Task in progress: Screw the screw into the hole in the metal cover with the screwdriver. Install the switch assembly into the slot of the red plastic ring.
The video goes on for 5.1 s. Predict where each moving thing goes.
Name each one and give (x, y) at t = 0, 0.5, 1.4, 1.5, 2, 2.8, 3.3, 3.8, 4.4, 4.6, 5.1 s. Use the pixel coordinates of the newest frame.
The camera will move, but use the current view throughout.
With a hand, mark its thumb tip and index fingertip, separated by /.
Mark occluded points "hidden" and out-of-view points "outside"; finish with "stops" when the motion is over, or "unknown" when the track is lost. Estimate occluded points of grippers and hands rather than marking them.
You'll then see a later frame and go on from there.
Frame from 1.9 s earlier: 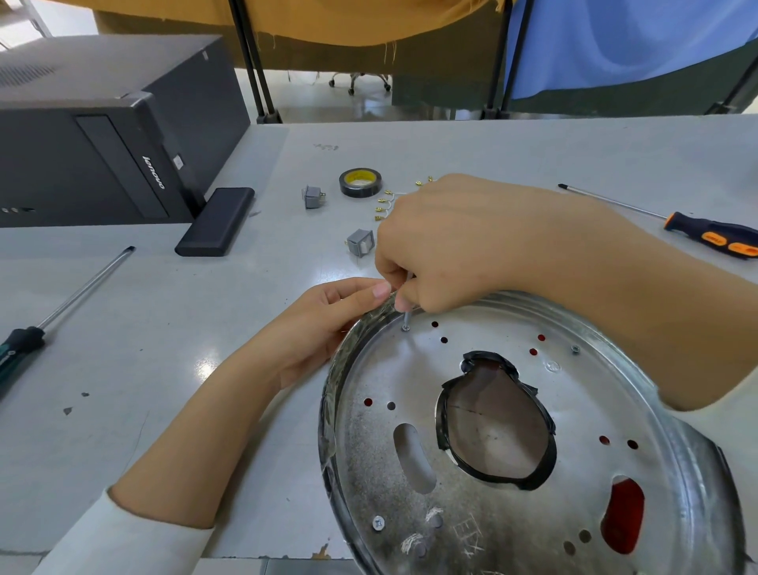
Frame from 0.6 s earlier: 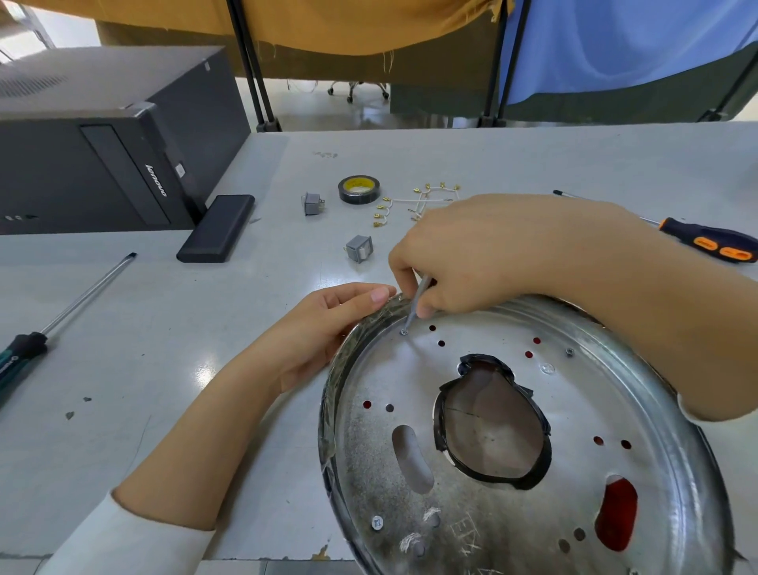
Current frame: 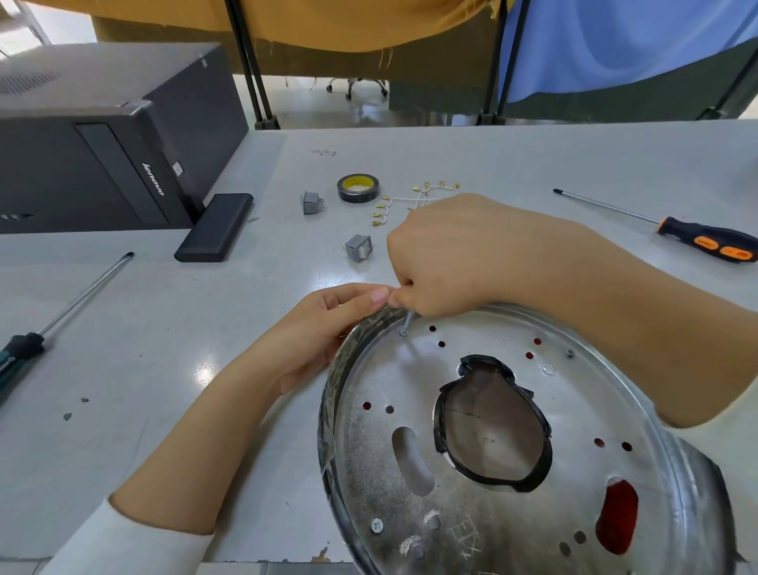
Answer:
round metal cover with red plastic ring: (516, 448) (517, 450) (508, 445) (504, 443) (397, 301) (372, 301) (403, 374) (435, 380) (449, 383) stops
small silver screwdriver: (410, 315) (407, 312) (465, 222) (494, 236) (562, 168) (499, 207) (528, 240) (499, 233) (510, 239) (516, 245) (522, 251)
left hand: (384, 297)/(403, 300) (384, 295)/(402, 303) (419, 293)/(417, 308) (418, 295)/(414, 318) (276, 169)/(296, 192) (252, 198)/(286, 244) (285, 354)/(308, 280) (346, 259)/(358, 248) (374, 266)/(396, 252) (374, 265)/(397, 251) (368, 265)/(387, 256)
right hand: (388, 276)/(430, 272) (396, 287)/(405, 289) (465, 223)/(502, 258) (463, 270)/(512, 274) (498, 224)/(512, 221) (487, 378)/(496, 251) (482, 300)/(508, 275) (502, 284)/(499, 269) (509, 240)/(512, 241) (517, 246)/(520, 239) (458, 248)/(453, 225)

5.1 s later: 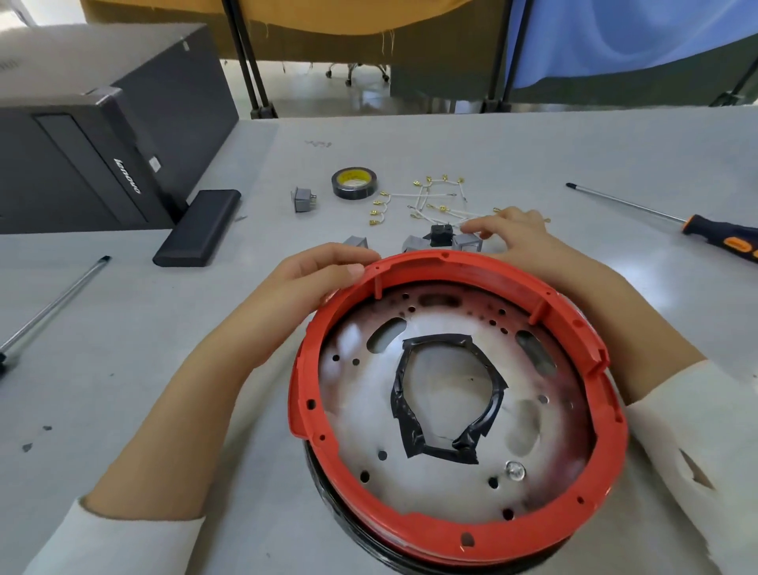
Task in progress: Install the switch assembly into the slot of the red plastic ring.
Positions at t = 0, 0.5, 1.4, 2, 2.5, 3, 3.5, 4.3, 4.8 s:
round metal cover with red plastic ring: (454, 409) (451, 415) (464, 403) (464, 408) (461, 406) (460, 403) (463, 401) stops
small silver screwdriver: (533, 254) (545, 267) stops
gray rocker switch: (468, 242) (500, 214) (446, 219) (373, 230) (375, 247) (368, 271) (370, 274) (374, 281) (374, 283)
left hand: (361, 276)/(383, 264) (377, 295)/(391, 278) (405, 276)/(405, 244) (374, 286)/(374, 247) (367, 259)/(383, 262) (357, 272)/(366, 266) (364, 287)/(366, 280) (363, 287)/(365, 282) (358, 282)/(358, 277)
right hand: (462, 251)/(457, 225) (492, 217)/(494, 199) (421, 180)/(428, 210) (363, 227)/(362, 216) (360, 252)/(360, 247) (369, 251)/(352, 261) (363, 251)/(353, 265) (358, 258)/(362, 264) (360, 257)/(357, 265)

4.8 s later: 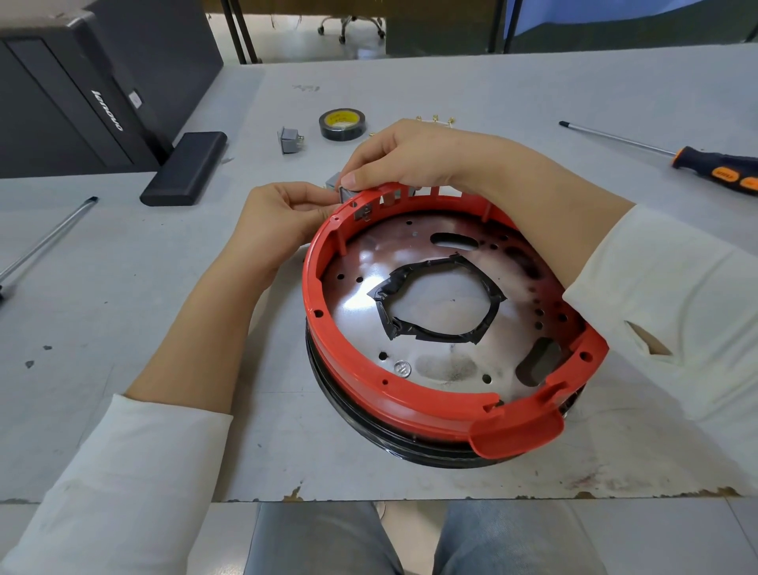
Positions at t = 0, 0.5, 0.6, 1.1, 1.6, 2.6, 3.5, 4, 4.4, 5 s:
round metal cover with red plastic ring: (449, 322) (448, 323) (449, 324) (450, 325) (450, 325) (450, 326) (439, 321) (393, 347) (413, 343) (412, 344)
gray rocker switch: (358, 206) (360, 210) (361, 210) (360, 213) (361, 214) (368, 215) (361, 212) (354, 226) (350, 230) (348, 230)
gray rocker switch: hidden hidden hidden hidden hidden hidden (402, 176) (401, 181) (396, 161) (368, 174)
left hand: (344, 211)/(343, 204) (346, 213)/(346, 207) (346, 214)/(346, 206) (341, 214)/(342, 205) (344, 209)/(345, 207) (359, 223)/(353, 218) (349, 221)/(360, 193) (363, 211)/(382, 197) (366, 208)/(369, 198) (375, 212)/(366, 185)
right hand: (343, 182)/(341, 191) (342, 183)/(345, 191) (343, 184)/(345, 193) (342, 189)/(341, 195) (339, 188)/(338, 197) (339, 185)/(344, 200) (382, 148)/(388, 155) (401, 192)/(409, 188) (391, 159)/(381, 143) (359, 172)/(355, 167)

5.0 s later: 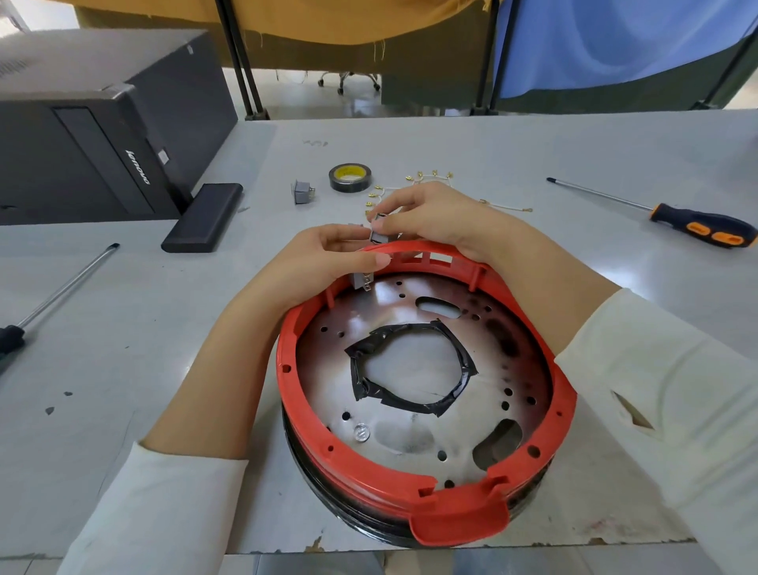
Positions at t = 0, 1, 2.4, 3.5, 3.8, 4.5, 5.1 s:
gray rocker switch: (380, 229) (379, 253) (386, 264) (386, 268) (383, 270) stops
gray rocker switch: (354, 233) (354, 233) (354, 233) (354, 233) (354, 231) (389, 189) (409, 257)
left hand: (388, 264)/(377, 237) (371, 229)/(375, 243) (381, 245)/(383, 251) (333, 222)/(333, 224) (366, 244)/(350, 229) (408, 216)/(381, 158) (398, 261)/(402, 243)
right hand: (372, 227)/(367, 221) (360, 233)/(370, 234) (360, 226)/(391, 244) (388, 213)/(399, 235) (376, 215)/(397, 235) (382, 189)/(379, 183) (385, 229)/(385, 227)

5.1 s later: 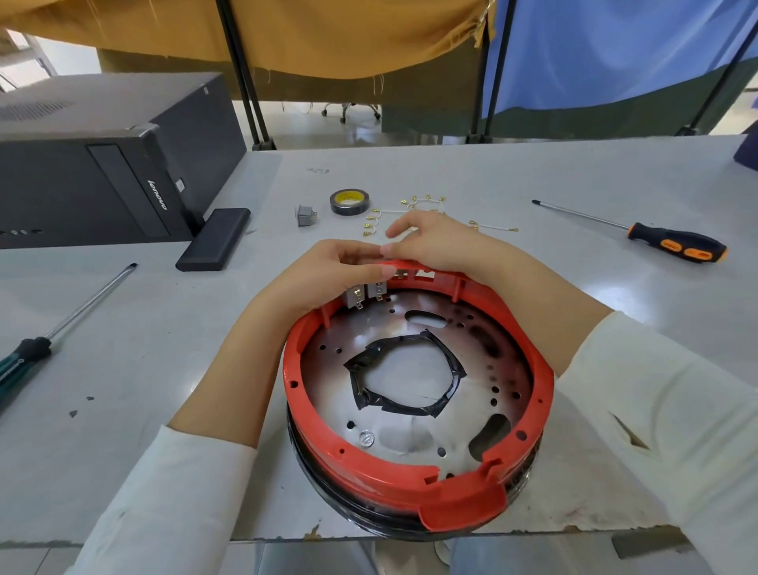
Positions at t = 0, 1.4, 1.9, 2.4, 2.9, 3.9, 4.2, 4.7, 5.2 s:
round metal cover with red plastic ring: (417, 394) (416, 395) (416, 395) (416, 395) (416, 396) (418, 397) (415, 385) (417, 372) (419, 385)
gray rocker switch: (354, 295) (354, 295) (354, 296) (355, 295) (354, 296) (354, 296) (342, 290) (339, 289) (337, 302)
gray rocker switch: (377, 288) (377, 288) (376, 288) (377, 287) (376, 288) (376, 287) (364, 278) (358, 275) (357, 289)
gray rocker switch: (399, 272) (400, 273) (399, 274) (398, 276) (398, 277) (398, 281) (386, 271) (379, 267) (378, 280)
gray rocker switch: (306, 216) (306, 216) (306, 216) (306, 216) (306, 216) (306, 216) (306, 216) (307, 214) (368, 227)
left hand: (391, 276)/(395, 260) (390, 269)/(387, 264) (392, 266)/(387, 263) (392, 266)/(382, 259) (392, 264)/(396, 263) (395, 262)/(387, 277) (326, 225)/(327, 227) (319, 218)/(306, 205) (379, 241)/(378, 207)
right hand: (379, 248)/(380, 246) (380, 246)/(388, 254) (380, 247)/(385, 256) (381, 248)/(384, 253) (379, 243)/(393, 264) (380, 238)/(401, 262) (366, 237)/(394, 257) (356, 232)/(373, 253) (382, 196)/(386, 223)

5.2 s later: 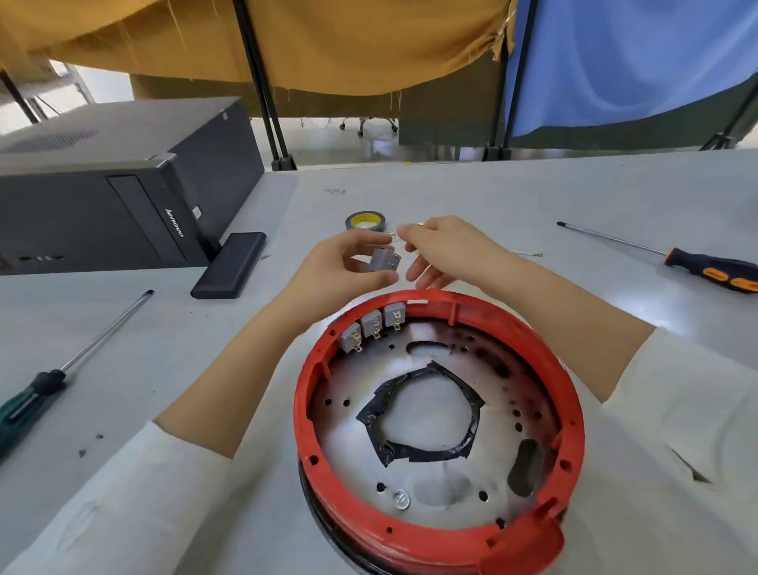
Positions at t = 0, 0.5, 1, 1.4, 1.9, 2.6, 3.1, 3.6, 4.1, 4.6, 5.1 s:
gray rocker switch: (351, 338) (352, 337) (353, 337) (352, 335) (352, 336) (353, 338) (353, 339) (354, 340) (353, 341) (352, 344) (339, 382)
gray rocker switch: (372, 324) (375, 325) (374, 325) (373, 323) (373, 323) (374, 325) (374, 326) (374, 326) (373, 328) (371, 330) (343, 361)
gray rocker switch: (394, 314) (396, 318) (397, 317) (397, 314) (396, 315) (397, 315) (397, 318) (396, 318) (396, 318) (393, 319) (351, 344)
gray rocker switch: (384, 260) (414, 278) (414, 285) (417, 301) (418, 305) (418, 306) (419, 309) (419, 310) (419, 312) (416, 312) (363, 330)
left hand: (395, 274)/(394, 239) (424, 306)/(414, 260) (419, 298)/(420, 280) (397, 250)/(418, 279) (411, 257)/(419, 283) (420, 277)/(419, 288) (424, 298)/(414, 291) (426, 293)/(411, 275) (422, 292)/(409, 291) (421, 290)/(417, 285) (393, 292)/(382, 267)
right hand: (398, 227)/(403, 254) (411, 270)/(401, 278) (407, 270)/(416, 293) (399, 269)/(409, 280) (400, 273)/(412, 284) (400, 261)/(421, 284) (395, 267)/(427, 287) (397, 270)/(425, 289) (398, 279)/(423, 289) (424, 275)/(441, 292) (447, 302)/(433, 288)

